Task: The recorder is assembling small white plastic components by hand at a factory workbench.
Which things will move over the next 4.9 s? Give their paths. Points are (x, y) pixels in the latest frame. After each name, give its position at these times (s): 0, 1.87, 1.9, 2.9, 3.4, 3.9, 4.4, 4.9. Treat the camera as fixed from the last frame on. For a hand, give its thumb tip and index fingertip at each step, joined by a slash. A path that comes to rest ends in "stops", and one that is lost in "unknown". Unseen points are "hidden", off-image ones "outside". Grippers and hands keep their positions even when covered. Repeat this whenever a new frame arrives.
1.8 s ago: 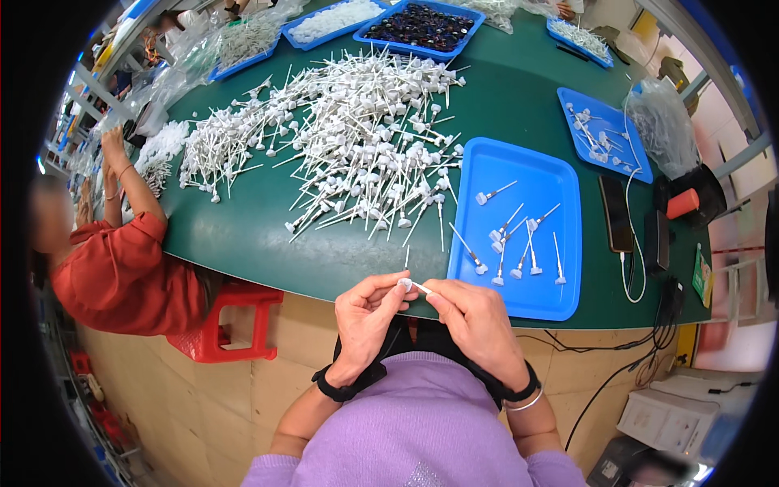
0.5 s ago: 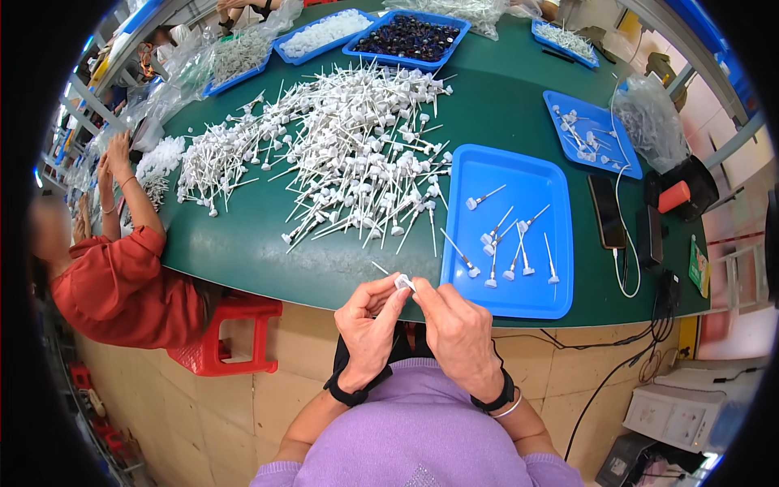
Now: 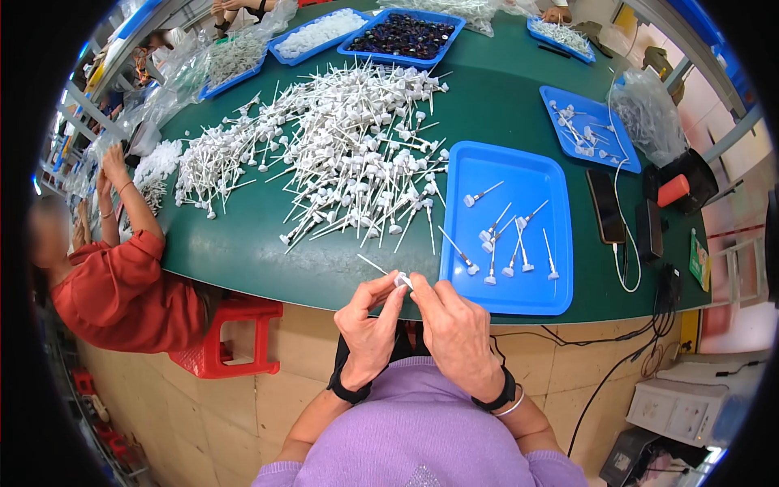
small white-tipped tweezers: (411, 286) (415, 291) (415, 290) (411, 290) (411, 297) (407, 297) (413, 285) (501, 267)
white plastic pump with tube: (394, 276) (398, 278) (399, 278) (395, 277) (386, 278) (389, 282) (400, 275) (458, 240)
left hand: (399, 290)/(393, 274) (397, 290)/(398, 272) (397, 290)/(398, 272) (395, 291)/(395, 275) (389, 288)/(389, 271) (392, 291)/(393, 275) (400, 284)/(401, 271) (446, 256)/(447, 236)
right hand: (422, 300)/(415, 277) (419, 297)/(413, 284) (419, 297)/(413, 285) (419, 302)/(413, 288) (427, 317)/(421, 294) (420, 312)/(414, 295) (433, 309)/(421, 281) (506, 278)/(500, 257)

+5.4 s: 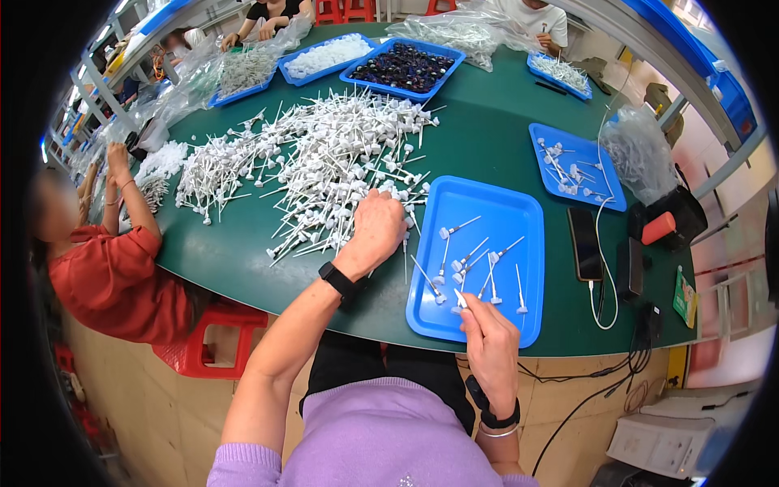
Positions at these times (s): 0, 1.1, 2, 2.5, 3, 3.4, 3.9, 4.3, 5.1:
small white-tipped tweezers: (461, 300) (389, 313) (388, 315) (388, 318) (388, 319) (387, 318) (390, 311) stops
left hand: (400, 224)/(395, 220) (376, 320)/(380, 303) (377, 321)/(379, 303) (377, 321)/(378, 302) (374, 316)/(378, 300) (371, 314)/(376, 301) (377, 306)/(377, 291) stops
right hand: (464, 313)/(465, 295) (400, 328)/(392, 308) (398, 330)/(389, 307) (394, 326)/(390, 312) (393, 328)/(390, 312) (391, 324)/(387, 311) (394, 325)/(395, 309) (393, 319)/(398, 301) (401, 325)/(393, 302)

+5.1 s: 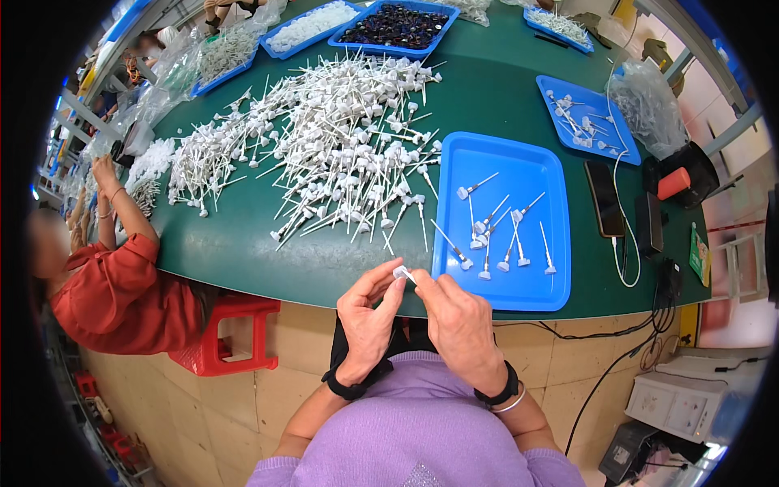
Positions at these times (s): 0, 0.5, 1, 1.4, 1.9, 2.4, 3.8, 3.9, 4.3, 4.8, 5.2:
small white-tipped tweezers: (413, 279) (416, 286) (415, 286) (413, 286) (415, 287) (411, 287) (409, 284) (410, 285) (406, 285) (408, 285) (445, 282)
right hand: (426, 297)/(416, 274) (421, 291)/(414, 283) (420, 291)/(416, 277) (419, 294)/(415, 281) (422, 295)/(417, 284) (419, 297)/(416, 286) (418, 298)/(419, 288) (419, 299)/(419, 287) (417, 296)/(416, 288) (415, 298)/(416, 288) (443, 299)/(450, 274)

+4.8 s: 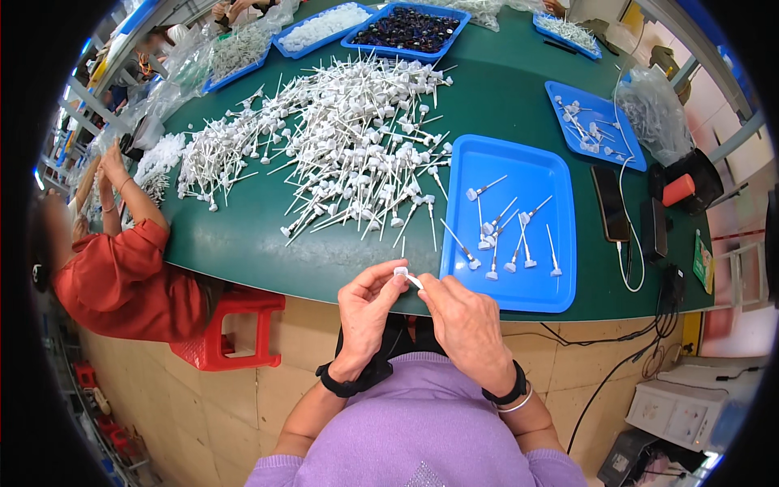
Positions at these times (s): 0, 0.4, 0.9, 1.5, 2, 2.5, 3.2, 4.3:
small white-tipped tweezers: (416, 282) (453, 281) (464, 303) (454, 276) (462, 269) (452, 273) (442, 275) (412, 288)
white plastic pump with tube: (402, 265) (405, 264) (518, 272) stops
white plastic pump with tube: hidden hidden hidden hidden (432, 284) (437, 282) (419, 272) (401, 282)
left hand: (400, 277)/(402, 261) (399, 273)/(406, 262) (434, 218)/(432, 211) (418, 219)/(413, 212) (429, 295)/(422, 270) (431, 291)/(443, 288) (417, 283)/(425, 268) (401, 295)/(403, 272)
right hand: (424, 296)/(424, 286) (451, 298)/(458, 273) (463, 310)/(467, 296) (452, 292)/(461, 277) (450, 286)/(446, 268) (438, 286)/(441, 270) (448, 288)/(441, 271) (420, 302)/(414, 276)

